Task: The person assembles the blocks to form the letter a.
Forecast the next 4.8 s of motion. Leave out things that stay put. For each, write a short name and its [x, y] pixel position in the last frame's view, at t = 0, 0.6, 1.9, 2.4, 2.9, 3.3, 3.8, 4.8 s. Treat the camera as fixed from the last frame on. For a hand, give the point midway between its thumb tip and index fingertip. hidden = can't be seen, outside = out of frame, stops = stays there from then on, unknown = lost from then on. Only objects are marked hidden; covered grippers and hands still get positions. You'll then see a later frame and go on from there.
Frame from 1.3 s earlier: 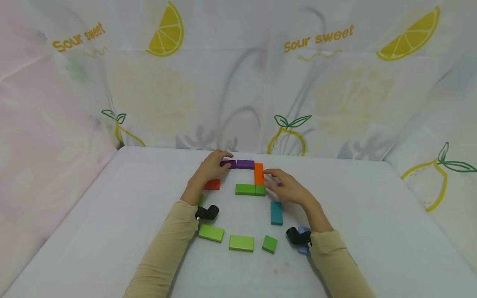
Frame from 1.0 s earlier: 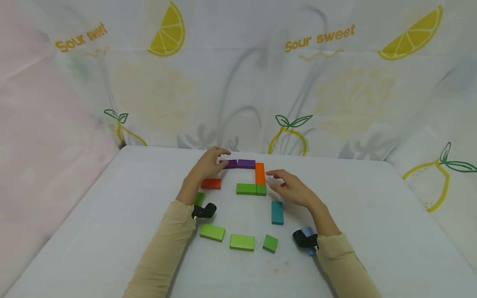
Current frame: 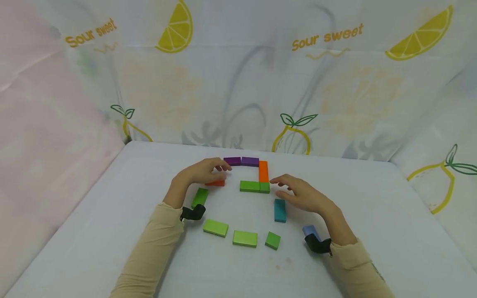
red-orange block: [216, 183] [216, 183] [216, 180] [216, 180] [217, 180] [219, 181] [223, 183] [228, 184]
left hand: [223, 175] [218, 181] [216, 182] [216, 182] [217, 182] [219, 183] [223, 184] [230, 186]
right hand: [270, 189] [273, 204] [276, 217] [274, 215] [275, 215] [275, 214] [273, 212] [271, 206]

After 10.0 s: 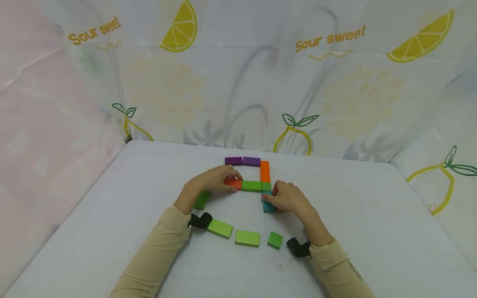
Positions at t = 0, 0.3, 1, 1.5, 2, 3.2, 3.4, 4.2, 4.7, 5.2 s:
right hand: [265, 199] [265, 198] [265, 197] [266, 197] [266, 197] [266, 197] [266, 197] [269, 194] [266, 186] [266, 187]

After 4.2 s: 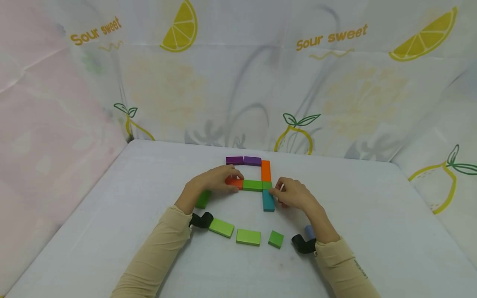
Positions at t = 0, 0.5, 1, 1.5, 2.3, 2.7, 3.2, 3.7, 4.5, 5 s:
green block: [203, 199] [203, 199] [203, 199] [203, 199] [203, 197] [203, 196] [205, 196] [210, 194] stops
left hand: [236, 186] [235, 185] [231, 182] [213, 184] [202, 200] [201, 199] [203, 198] [207, 196] stops

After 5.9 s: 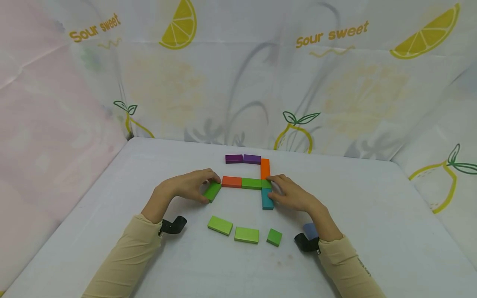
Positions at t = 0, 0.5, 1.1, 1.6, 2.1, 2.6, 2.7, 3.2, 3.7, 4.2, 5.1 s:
lime green block: [220, 225] [220, 225] [220, 225] [220, 225] [220, 225] [220, 225] [220, 225] [220, 225] [222, 225] [223, 224] [224, 215]
left hand: [209, 193] [209, 193] [209, 194] [211, 192] [219, 191] [226, 222] [225, 225] [220, 228] [221, 230] [221, 229] [221, 219]

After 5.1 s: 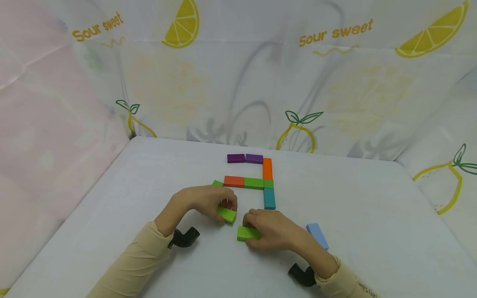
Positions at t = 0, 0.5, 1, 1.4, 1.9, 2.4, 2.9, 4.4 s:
lime green block: [249, 233] [250, 233] [249, 233] [249, 234] [248, 231] [250, 229] [250, 227] [248, 219]
left hand: [223, 219] [221, 215] [219, 216] [217, 216] [215, 216] [215, 216] [215, 216] [207, 187]
right hand: [242, 236] [242, 235] [243, 235] [242, 236] [241, 233] [243, 232] [242, 231] [247, 222]

